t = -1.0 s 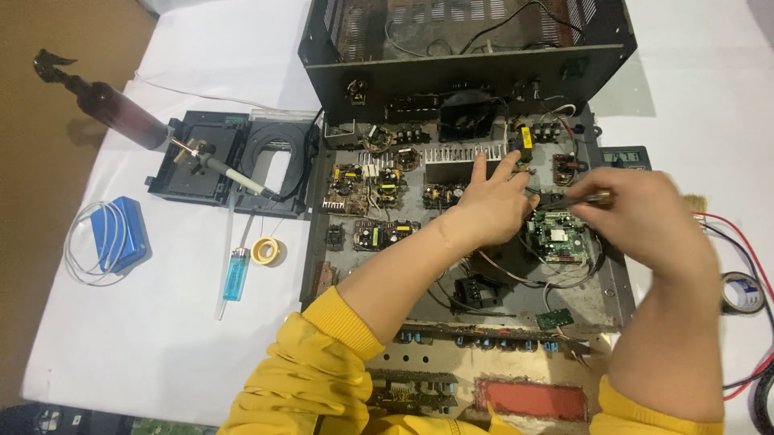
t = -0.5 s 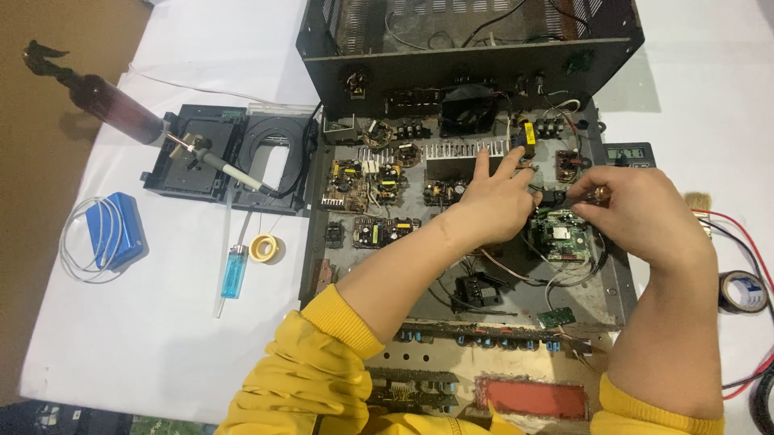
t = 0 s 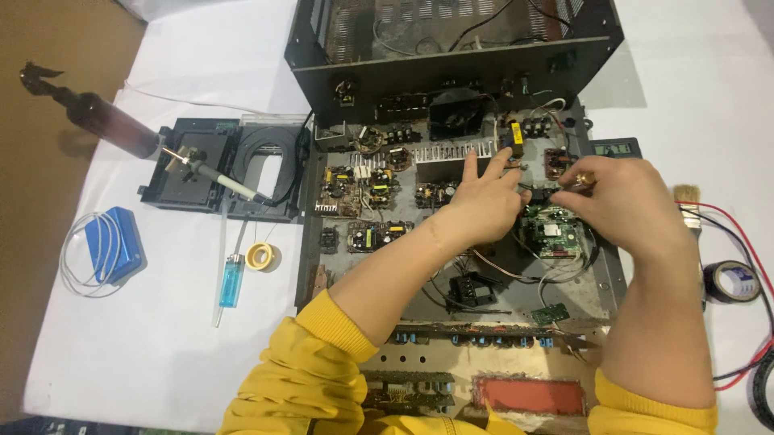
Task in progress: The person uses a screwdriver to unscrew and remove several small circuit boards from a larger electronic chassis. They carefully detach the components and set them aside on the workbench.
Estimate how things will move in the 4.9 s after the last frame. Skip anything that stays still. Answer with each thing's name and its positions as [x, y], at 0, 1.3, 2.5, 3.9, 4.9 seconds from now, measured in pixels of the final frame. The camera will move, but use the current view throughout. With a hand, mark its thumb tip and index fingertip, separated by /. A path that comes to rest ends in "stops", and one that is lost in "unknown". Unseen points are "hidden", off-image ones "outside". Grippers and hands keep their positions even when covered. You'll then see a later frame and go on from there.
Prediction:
small screwdriver with gold cap: [573, 185] [594, 187] [601, 192] [583, 204] [576, 207]
right hand: [554, 197]/[565, 188] [581, 201]/[582, 194] [587, 204]/[587, 199] [572, 213]/[574, 206] [575, 215]/[564, 213]

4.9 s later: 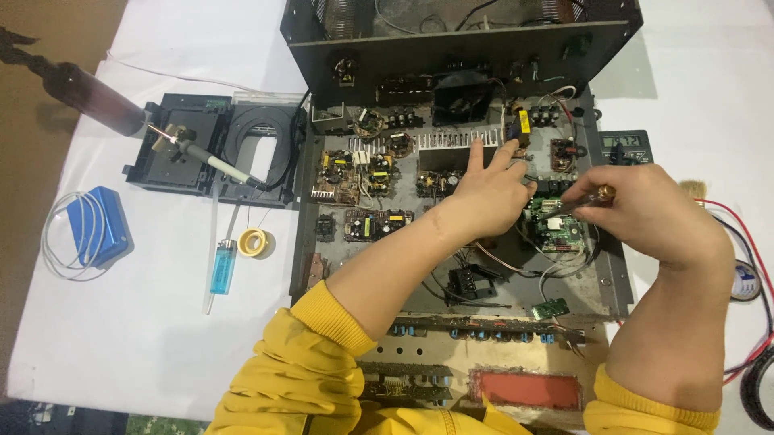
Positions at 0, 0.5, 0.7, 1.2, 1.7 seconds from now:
small screwdriver with gold cap: [584, 201] [626, 198] [614, 197] [602, 196] [600, 184]
right hand: [583, 209]/[571, 206] [616, 208]/[615, 202] [609, 206]/[606, 200] [602, 202]/[595, 198] [589, 196]/[601, 190]

